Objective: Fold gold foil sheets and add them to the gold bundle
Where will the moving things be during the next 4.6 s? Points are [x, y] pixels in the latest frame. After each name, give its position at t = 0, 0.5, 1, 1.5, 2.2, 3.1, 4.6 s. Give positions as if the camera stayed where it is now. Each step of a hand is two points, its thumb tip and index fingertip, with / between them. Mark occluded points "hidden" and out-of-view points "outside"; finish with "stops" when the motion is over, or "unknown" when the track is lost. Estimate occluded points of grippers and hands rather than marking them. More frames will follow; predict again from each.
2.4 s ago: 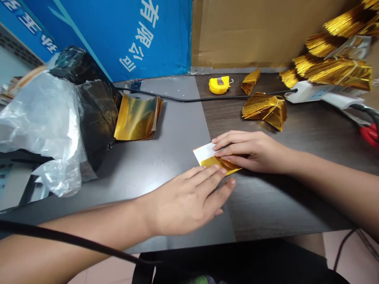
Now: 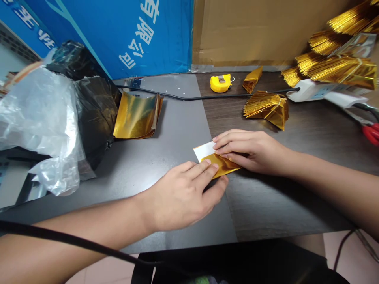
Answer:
gold foil sheet with white back: [216, 160] [217, 162] [217, 162] [215, 162] [214, 161] [221, 158] [225, 168]
left hand: [216, 199]/[225, 179] [196, 168]/[209, 171] [199, 166]/[206, 172] [197, 158]/[204, 160] [198, 164]/[202, 166] [192, 166]/[204, 166] [194, 169]/[199, 172]
right hand: [224, 155]/[217, 159] [225, 155]/[218, 160] [226, 157]/[217, 159] [224, 157]/[217, 158] [225, 164]/[208, 154] [236, 178]/[238, 150] [208, 221]/[208, 181]

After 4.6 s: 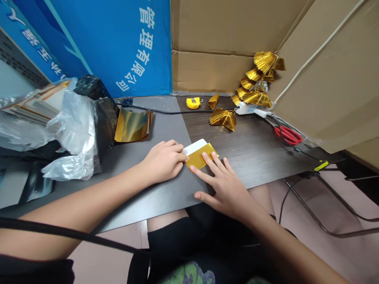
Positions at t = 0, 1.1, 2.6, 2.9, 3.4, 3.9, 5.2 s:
gold foil sheet with white back: [200, 155] [205, 170] [200, 163] [199, 164] [198, 166] [196, 165] [195, 167]
left hand: [180, 159]/[183, 162] [194, 185]/[197, 172] [189, 173]/[189, 174] [186, 176]/[191, 173] [187, 192]/[194, 176] [184, 190]/[195, 174] [189, 194]/[197, 185]
right hand: [192, 193]/[190, 166] [205, 202]/[205, 178] [205, 173]/[212, 172] [212, 173]/[207, 172] [210, 177]/[207, 174] [201, 194]/[192, 174] [205, 184]/[194, 170]

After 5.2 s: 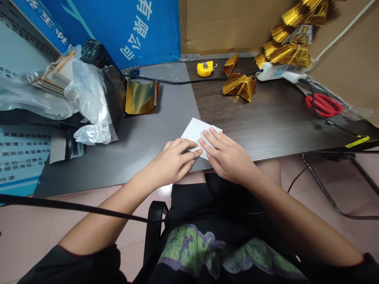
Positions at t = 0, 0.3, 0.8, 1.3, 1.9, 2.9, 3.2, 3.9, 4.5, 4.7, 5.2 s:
left hand: [193, 161]/[201, 154] [193, 160]/[200, 155] [192, 160]/[201, 155] [193, 161]/[200, 155] [190, 177]/[197, 153] [204, 151]/[208, 148] [208, 164]/[212, 148] [209, 168]/[213, 151] stops
right hand: [209, 154]/[199, 141] [208, 150]/[201, 135] [210, 141]/[205, 126] [202, 152]/[199, 134] [208, 151]/[193, 138] [205, 142]/[196, 142] [206, 143]/[195, 138] [210, 143]/[200, 139] [210, 142]/[198, 136] stops

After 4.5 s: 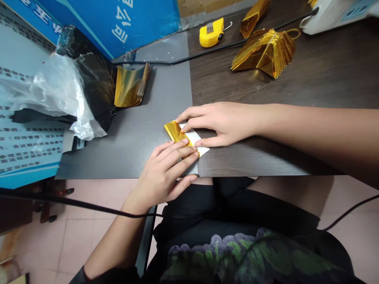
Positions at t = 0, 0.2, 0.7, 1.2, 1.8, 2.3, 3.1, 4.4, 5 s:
left hand: [194, 177]/[199, 155] [194, 177]/[199, 155] [193, 176]/[199, 155] [194, 176]/[199, 156] [194, 175]/[197, 160] [194, 175]/[198, 160] [193, 176]/[197, 159] [182, 176]/[178, 146] [179, 161]/[166, 129]
right hand: [195, 144]/[183, 135] [195, 145]/[184, 134] [195, 144]/[183, 135] [196, 144]/[180, 136] [195, 145]/[174, 133] [194, 145]/[173, 134] [189, 142]/[176, 134] [189, 154]/[173, 136] [187, 155]/[173, 131]

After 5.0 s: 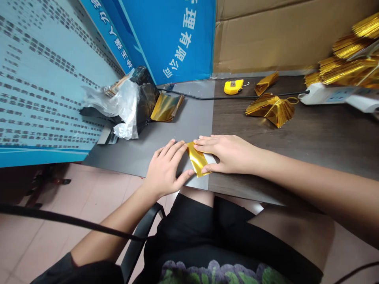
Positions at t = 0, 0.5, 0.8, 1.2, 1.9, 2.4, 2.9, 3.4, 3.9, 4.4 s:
gold foil sheet with white back: [201, 159] [200, 158] [203, 161] [205, 171] [203, 158] [198, 158] [197, 158] [198, 157] [197, 159] [199, 162]
left hand: [194, 172]/[189, 144] [191, 172]/[188, 146] [190, 185]/[198, 164] [196, 189]/[203, 179] [194, 164]/[189, 163] [190, 168]/[190, 168] [187, 170]/[193, 167] [185, 173]/[193, 168] [188, 169]/[191, 162] [188, 183]/[190, 173]
right hand: [202, 169]/[193, 147] [202, 170]/[193, 147] [208, 171]/[192, 154] [212, 169]/[205, 164] [207, 166]/[206, 157] [207, 164]/[209, 164] [212, 161]/[210, 164] [213, 163]/[210, 165] [210, 161]/[207, 158] [214, 168]/[212, 168]

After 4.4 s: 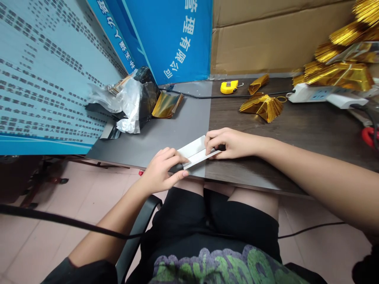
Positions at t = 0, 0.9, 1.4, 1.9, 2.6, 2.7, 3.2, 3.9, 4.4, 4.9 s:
gold foil sheet with white back: [196, 152] [197, 155] [197, 155] [198, 157] [197, 157] [195, 157] [194, 159] [203, 150] [208, 136] [210, 135]
left hand: [186, 170]/[188, 163] [189, 157]/[190, 146] [188, 156]/[191, 149] [188, 159]/[193, 154] [184, 170]/[192, 168] [186, 176]/[192, 170] [195, 182]/[199, 173] [193, 142]/[193, 141] [202, 129]/[203, 131] [201, 128]/[204, 128]
right hand: [210, 157]/[209, 158] [209, 158]/[208, 156] [208, 157]/[204, 153] [203, 157]/[198, 155] [205, 161]/[195, 168] [205, 164]/[194, 168] [201, 169]/[197, 167] [213, 151]/[208, 157] [213, 134]/[209, 139] [212, 132]/[206, 133]

